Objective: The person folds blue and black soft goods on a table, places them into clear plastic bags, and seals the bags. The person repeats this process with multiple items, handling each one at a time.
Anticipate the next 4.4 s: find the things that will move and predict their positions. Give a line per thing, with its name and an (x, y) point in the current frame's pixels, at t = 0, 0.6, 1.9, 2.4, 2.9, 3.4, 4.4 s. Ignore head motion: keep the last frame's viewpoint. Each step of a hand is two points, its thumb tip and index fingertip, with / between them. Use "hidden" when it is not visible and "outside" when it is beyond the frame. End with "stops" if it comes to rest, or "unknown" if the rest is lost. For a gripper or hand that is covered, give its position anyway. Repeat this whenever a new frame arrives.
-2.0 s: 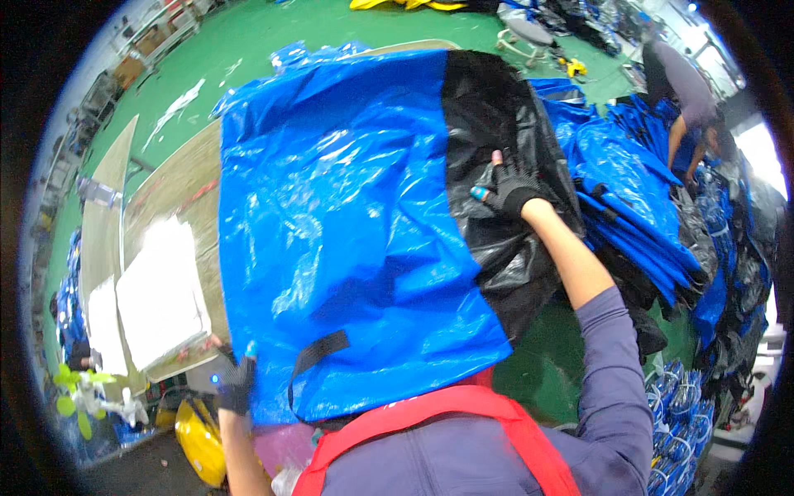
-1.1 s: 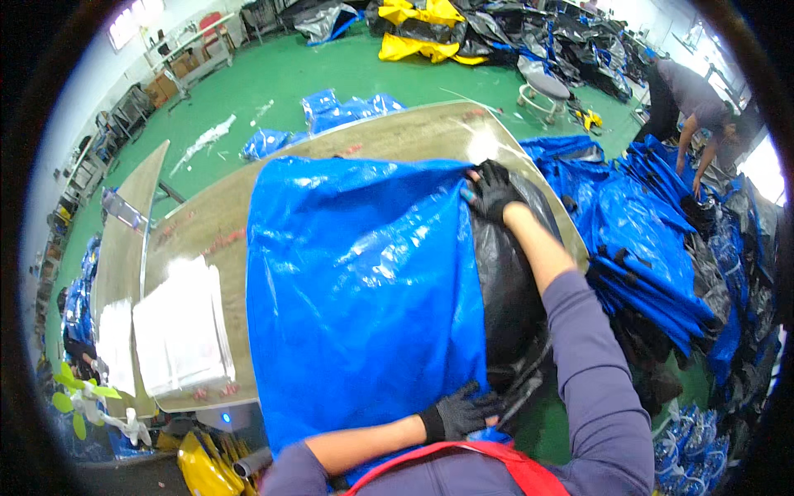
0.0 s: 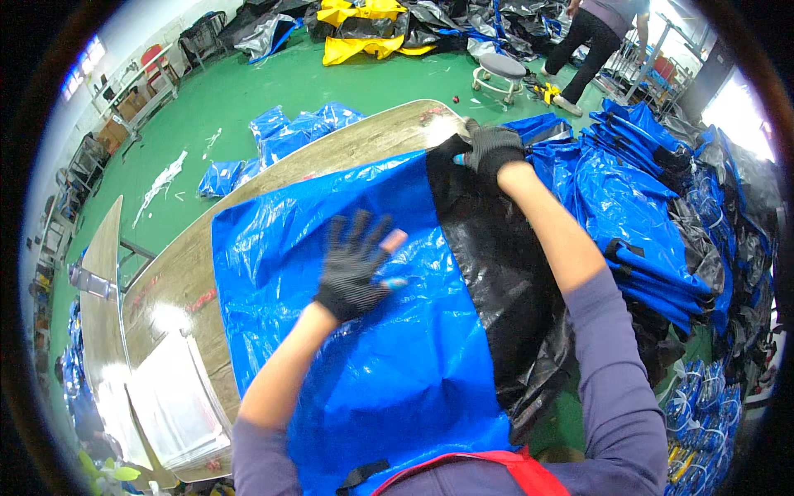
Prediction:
blue and black tarp bag: (397, 310) (403, 357) (404, 279) (384, 295) (373, 298) (376, 300) (396, 346)
left hand: (391, 282)/(394, 241) (223, 322)/(215, 303) (478, 279)/(472, 230) (210, 226)/(162, 228) (175, 251)/(145, 256) (432, 261)/(434, 224) (295, 370)/(277, 318)
right hand: (462, 158)/(471, 139) (505, 315)/(487, 310) (470, 132)/(471, 120) (480, 200)/(473, 177) (468, 201)/(465, 190) (417, 170)/(415, 159) (464, 273)/(452, 228)

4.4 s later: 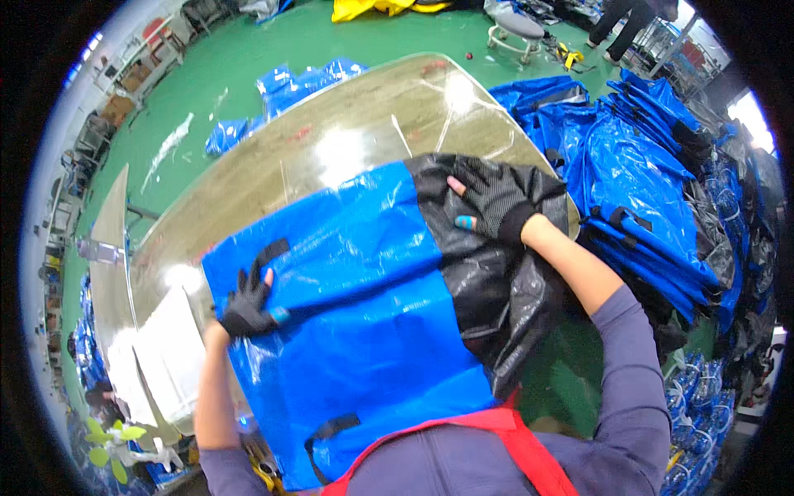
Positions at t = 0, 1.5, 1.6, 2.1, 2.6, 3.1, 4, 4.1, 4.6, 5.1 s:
blue and black tarp bag: (385, 298) (373, 264) (363, 263) (373, 265) (391, 252) (398, 255) (367, 269) (365, 270) (377, 278) (383, 274)
left hand: (287, 320)/(272, 269) (265, 368)/(259, 335) (254, 408)/(247, 385) (227, 344)/(208, 329) (336, 294)/(328, 256) (418, 256)/(430, 222) (227, 355)/(212, 334) (234, 367)/(218, 347) (307, 312)/(285, 269) (299, 283)/(259, 268)
right hand: (458, 227)/(447, 180) (465, 216)/(468, 210) (465, 213)/(469, 206) (483, 217)/(482, 208) (445, 275)/(425, 242) (477, 312)/(463, 278) (445, 193)/(470, 184) (443, 195)/(470, 185) (442, 200)/(474, 191) (406, 265)/(390, 232)

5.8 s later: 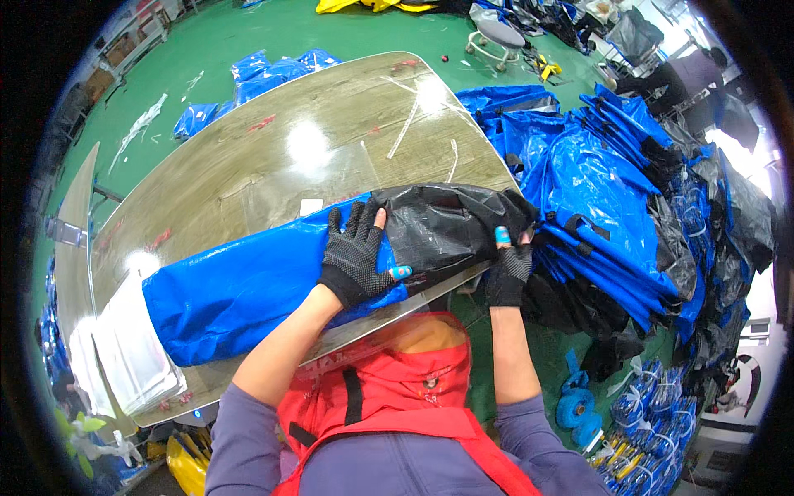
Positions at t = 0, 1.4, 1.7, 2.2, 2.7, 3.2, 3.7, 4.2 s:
blue and black tarp bag: (341, 263) (280, 275) (271, 283) (328, 255) (328, 255) (357, 175) (386, 284) (479, 302)
clear plastic bag: (310, 192) (310, 192) (310, 192) (310, 192) (310, 192) (310, 192) (310, 192) (303, 265)
left hand: (406, 270)/(381, 210) (173, 311)/(179, 304) (157, 303)/(174, 278) (359, 245)/(368, 208) (338, 225)/(333, 185) (322, 239)/(292, 205) (344, 294)/(327, 256) (352, 299)/(340, 283)
right hand: (501, 222)/(515, 211) (251, 281)/(253, 243) (281, 309)/(267, 289) (302, 326)/(290, 300) (347, 302)/(349, 232) (405, 249)/(415, 190) (433, 294)/(434, 264) (529, 314)/(534, 288)

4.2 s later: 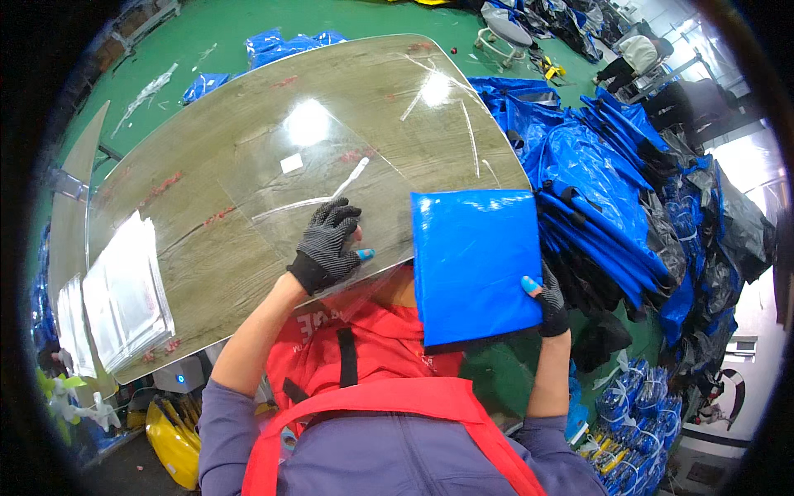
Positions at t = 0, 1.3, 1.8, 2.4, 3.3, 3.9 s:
blue and black tarp bag: (476, 264) (338, 316) (331, 312) (323, 323) (342, 341) (339, 335)
clear plastic bag: (316, 198) (311, 187) (292, 205) (273, 225) (324, 261) (313, 269)
left hand: (356, 246)/(346, 230) (288, 283)/(270, 254) (279, 270)/(254, 250) (276, 297)/(251, 274) (291, 342)/(297, 322) (285, 347)/(288, 318)
right hand: (525, 277)/(530, 254) (378, 262)/(383, 266) (375, 252)/(384, 248) (372, 277)/(371, 266) (385, 348)/(387, 344) (400, 373)/(385, 340)

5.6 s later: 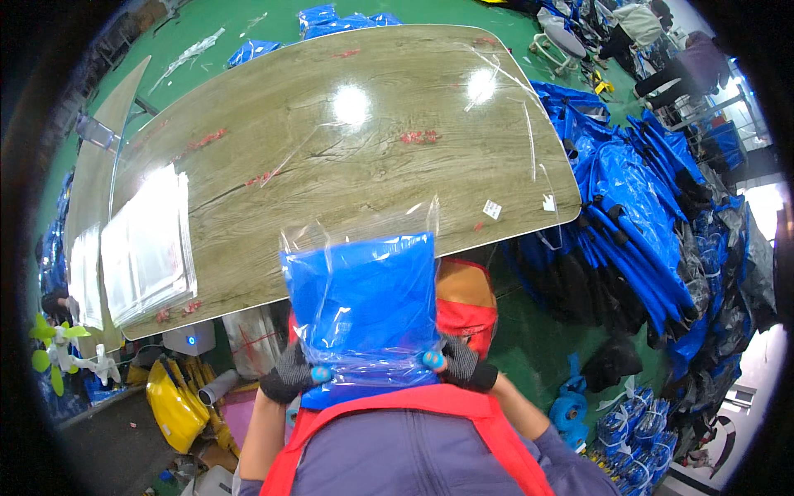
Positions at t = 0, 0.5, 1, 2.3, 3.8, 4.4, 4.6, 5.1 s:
blue and black tarp bag: (365, 316) (367, 284) (361, 290) (362, 298) (353, 197) (371, 263) (372, 288) (376, 299)
clear plastic bag: (363, 295) (370, 299) (360, 313) (362, 308) (353, 193) (366, 232) (367, 264) (370, 269)
left hand: (323, 360)/(326, 317) (280, 241)/(271, 201) (297, 278)/(304, 264) (272, 208)/(274, 208) (192, 194)/(223, 152) (254, 149)/(270, 168) (282, 188)/(305, 198) (309, 227)/(320, 234)
right hand: (420, 355)/(414, 328) (446, 203)/(433, 186) (431, 260)/(423, 247) (427, 197)/(429, 187) (503, 144)/(485, 122) (468, 115)/(448, 136) (434, 165)/(408, 174) (414, 194)/(409, 197)

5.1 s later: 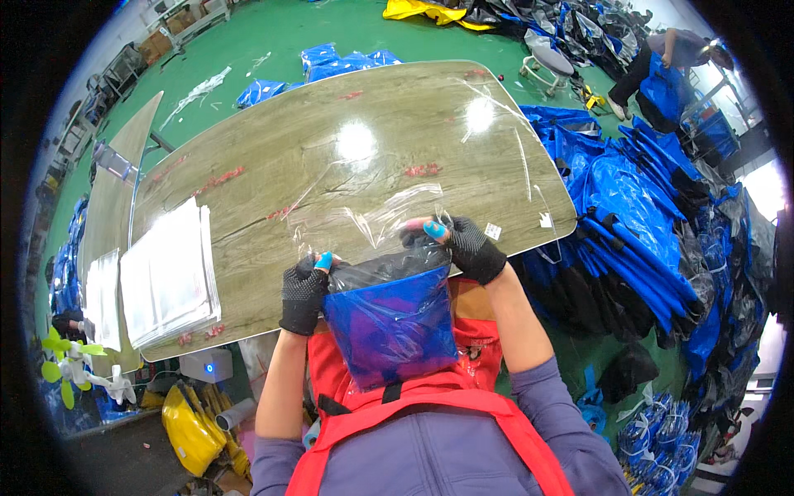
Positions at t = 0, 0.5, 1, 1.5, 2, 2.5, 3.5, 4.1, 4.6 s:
blue and black tarp bag: (391, 319) (395, 306) (395, 310) (386, 310) (385, 320) (406, 297) hidden hidden hidden
clear plastic bag: (385, 291) (386, 284) (391, 291) (379, 295) (382, 312) (408, 287) hidden hidden hidden
blue and black tarp bag: (627, 192) (627, 192) (627, 192) (627, 192) (627, 192) (627, 192) (663, 218) (417, 221) (413, 225)
left hand: (327, 255)/(337, 262) (290, 231)/(310, 219) (304, 245)/(313, 226) (262, 246)/(286, 232) (312, 290)/(307, 263) (343, 290)/(342, 256) (513, 208)/(501, 159) (224, 345)/(235, 334) (288, 173)/(293, 174)
right hand: (420, 222)/(416, 225) (427, 176)/(423, 160) (371, 164)/(374, 153) (448, 190)/(427, 191) (421, 307)/(394, 277) (442, 122)/(449, 109) (622, 201)/(629, 187) (481, 261)/(498, 224) (563, 192)/(587, 189)

